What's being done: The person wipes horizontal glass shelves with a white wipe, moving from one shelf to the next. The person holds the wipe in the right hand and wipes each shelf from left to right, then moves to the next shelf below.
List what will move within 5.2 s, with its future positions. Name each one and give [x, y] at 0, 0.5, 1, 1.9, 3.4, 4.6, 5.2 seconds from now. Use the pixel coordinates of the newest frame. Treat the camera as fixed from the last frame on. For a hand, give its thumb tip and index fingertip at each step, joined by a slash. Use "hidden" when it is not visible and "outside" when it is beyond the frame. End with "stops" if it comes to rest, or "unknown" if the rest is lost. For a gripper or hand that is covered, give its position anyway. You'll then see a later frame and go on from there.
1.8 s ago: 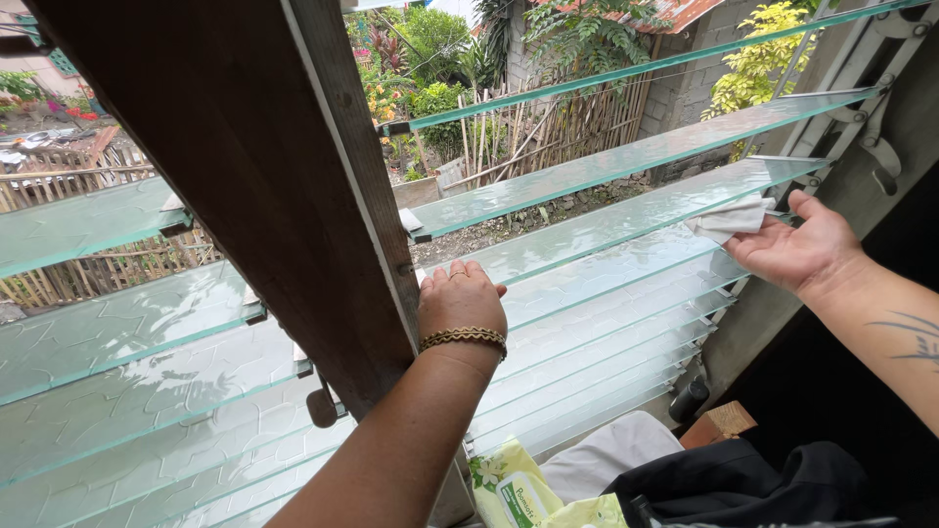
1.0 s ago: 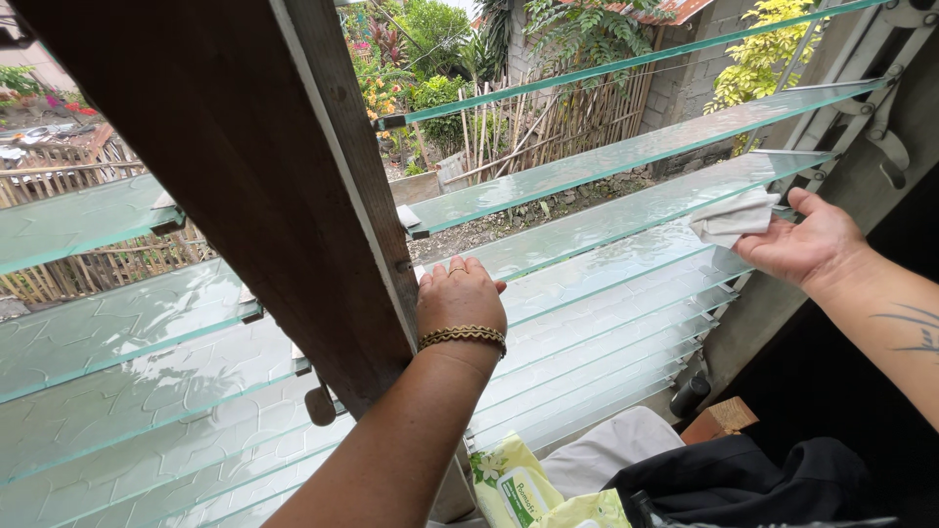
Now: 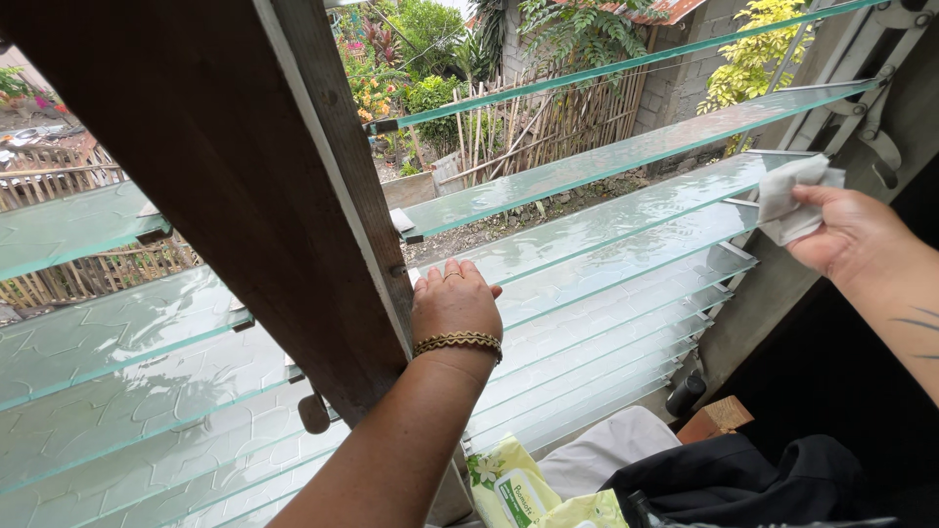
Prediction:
white wipe: [794, 198] [679, 203] [715, 197] [728, 235] [553, 250] [515, 275] [617, 235]
left hand: [493, 279]/[461, 265] [491, 282]/[459, 264] [490, 284]/[461, 268] [493, 278]/[462, 269] [475, 302]/[458, 258] [479, 310]/[454, 258] [473, 313]/[453, 260]
right hand: [795, 180]/[787, 168] [691, 220]/[690, 208] [721, 217]/[730, 214] [736, 205]/[726, 200] [563, 268]/[540, 256] [523, 282]/[516, 273] [614, 247]/[607, 235]

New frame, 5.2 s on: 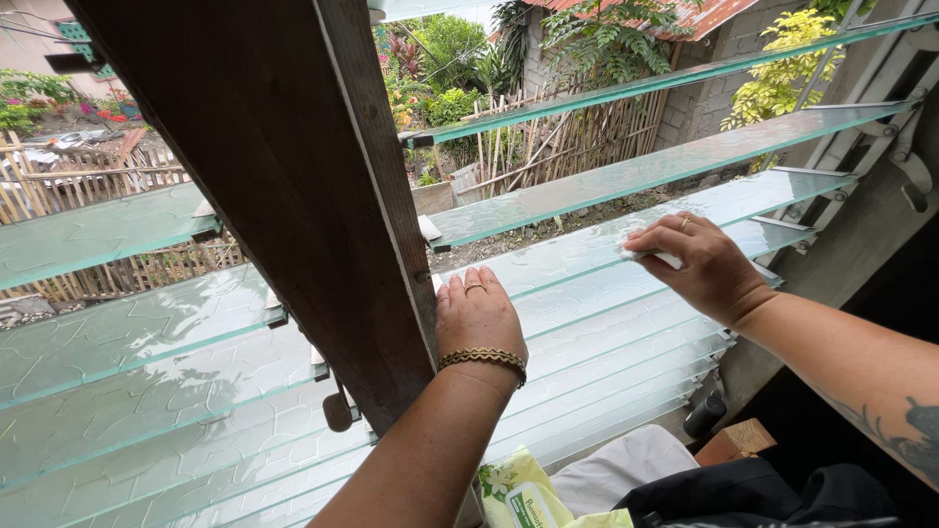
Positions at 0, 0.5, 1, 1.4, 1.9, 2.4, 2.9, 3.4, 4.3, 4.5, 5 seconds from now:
white wipe: [643, 249] [529, 269] [530, 243] [601, 249] [588, 258] [641, 216] [667, 220] [601, 253] [602, 376] [608, 377] [799, 116]
left hand: [496, 321]/[478, 268] [504, 322]/[478, 260] [498, 321]/[474, 244] [497, 313]/[475, 246] [501, 319]/[482, 258] [501, 321]/[481, 259] [501, 313]/[481, 258] [524, 302]/[512, 235] [619, 218]/[627, 205] [612, 224]/[619, 224] [608, 235]/[623, 230]
right hand: [639, 260]/[633, 249] [540, 285]/[527, 269] [532, 253]/[526, 240] [622, 256]/[595, 245] [613, 266]/[594, 252] [634, 223]/[636, 215] [683, 223]/[668, 216] [624, 263]/[610, 253] [576, 289]/[541, 343] [564, 311]/[540, 357] [792, 101]/[799, 89]

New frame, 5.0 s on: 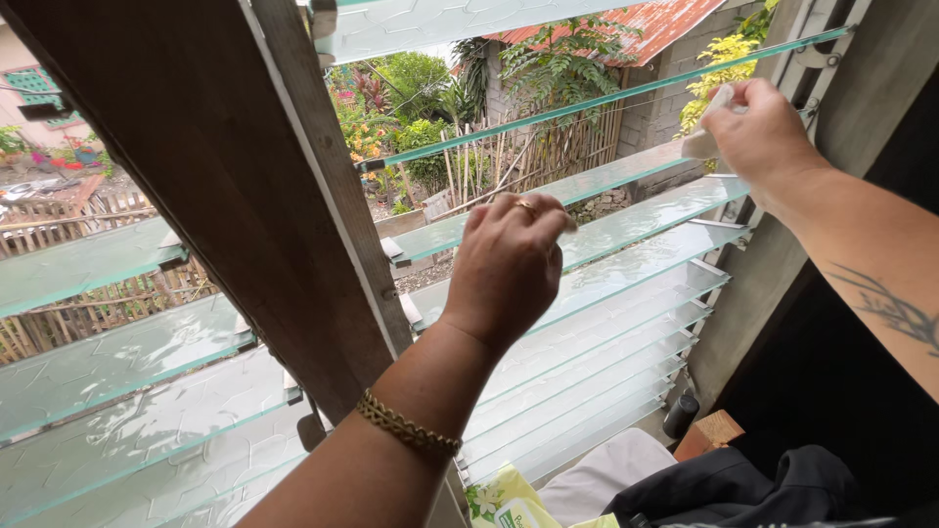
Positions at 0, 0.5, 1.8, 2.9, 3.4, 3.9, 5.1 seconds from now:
white wipe: [709, 126] [595, 155] [668, 137] [616, 163] [704, 138] [701, 124] [652, 146]
left hand: [550, 240]/[563, 235] [523, 215]/[489, 222] [507, 234]/[483, 202] [526, 228]/[487, 213] stops
right hand: [701, 113]/[707, 103] [592, 149]/[607, 154] [655, 135]/[666, 145] [641, 161]/[625, 162] [709, 136]/[731, 153] [704, 124]/[722, 148] [653, 134]/[656, 142]

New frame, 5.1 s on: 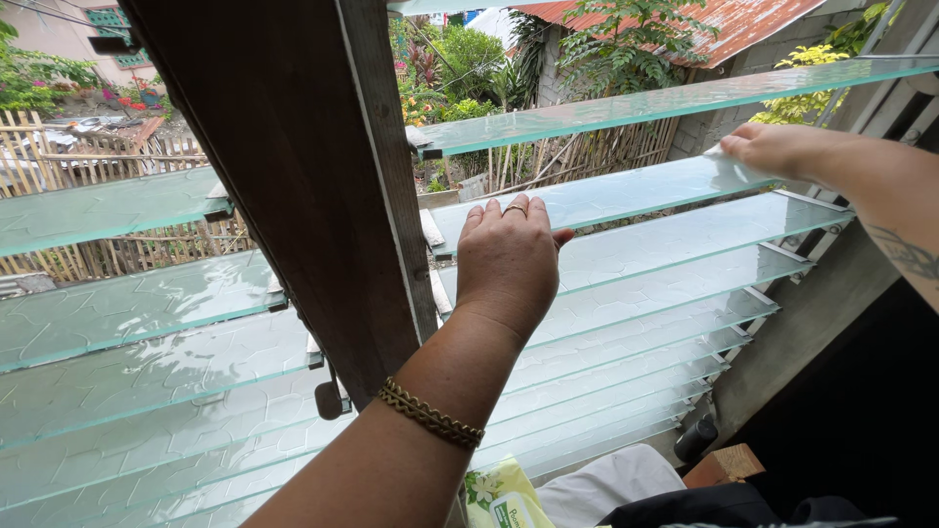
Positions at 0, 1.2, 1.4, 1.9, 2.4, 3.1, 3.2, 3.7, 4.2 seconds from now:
white wipe: [720, 158] [750, 155] [742, 158] [736, 157] [638, 184] [703, 168] [712, 166] [753, 156] [749, 161]
left hand: [574, 228]/[533, 207] [571, 230]/[534, 201] [576, 228]/[537, 201] [576, 230]/[537, 192] [573, 236]/[536, 171] [533, 204]/[487, 152] [533, 200]/[491, 155] [565, 226]/[520, 198] [559, 226]/[524, 206]
right hand: [725, 146]/[726, 155] [765, 150]/[755, 162] [748, 154]/[748, 161] [748, 152]/[741, 169] [660, 184]/[640, 182] [465, 277]/[450, 255] [480, 275]/[466, 255] [757, 200]/[755, 147] [765, 164]/[763, 166]

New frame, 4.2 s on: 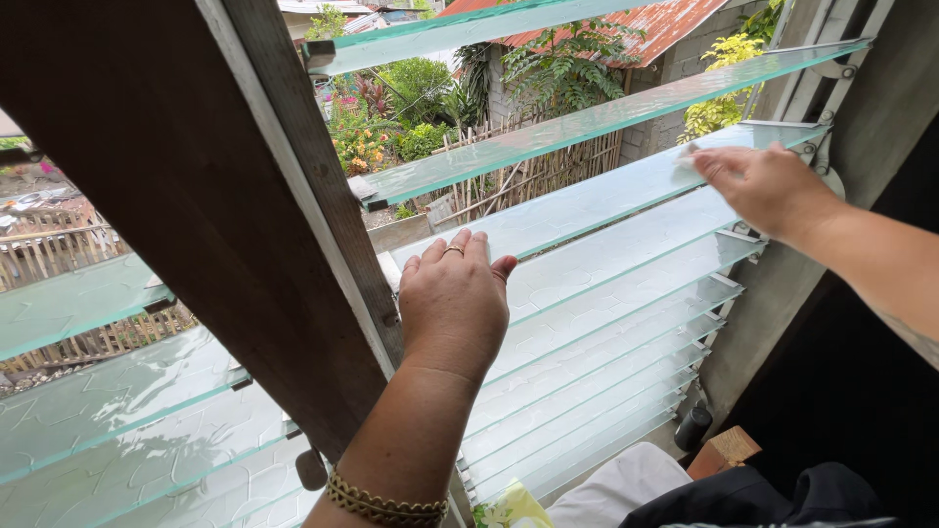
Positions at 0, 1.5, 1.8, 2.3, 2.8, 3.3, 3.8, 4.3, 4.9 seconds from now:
white wipe: [687, 163] [679, 152] [567, 203] [734, 146] [707, 138] [580, 194] [504, 235] [520, 200] [679, 164]
left hand: [513, 255]/[478, 239] [506, 255]/[473, 240] [508, 256]/[475, 242] [506, 254]/[475, 241] [506, 258]/[474, 240] [503, 259]/[462, 227] [507, 260]/[459, 221] [508, 254]/[454, 208] [506, 257]/[462, 234]
right hand: [700, 164]/[701, 165] [667, 152]/[679, 160] [583, 195]/[567, 200] [747, 141]/[764, 149] [706, 145]/[721, 164] [598, 188]/[586, 195] [529, 235]/[514, 230] [517, 210]/[517, 206] [683, 152]/[680, 160]

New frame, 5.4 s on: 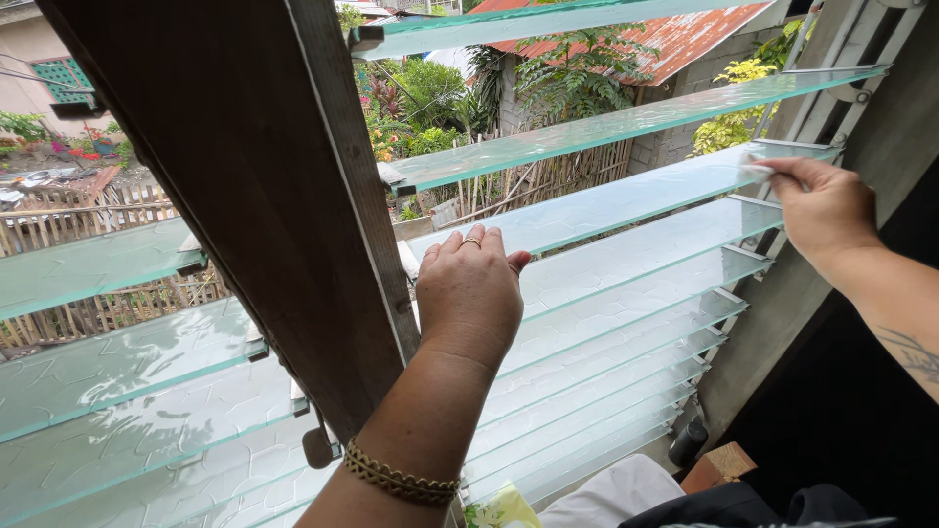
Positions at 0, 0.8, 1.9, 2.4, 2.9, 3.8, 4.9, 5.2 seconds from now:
white wipe: [754, 169] [646, 198] [608, 225] [718, 193] [727, 176] [824, 169] [728, 188] [690, 194]
right hand: [774, 175]/[765, 164] [724, 168]/[638, 193] [706, 180]/[607, 232] [791, 154]/[722, 193] [781, 138]/[717, 173] [861, 150]/[784, 159] [794, 143]/[719, 161] [763, 152]/[675, 172]

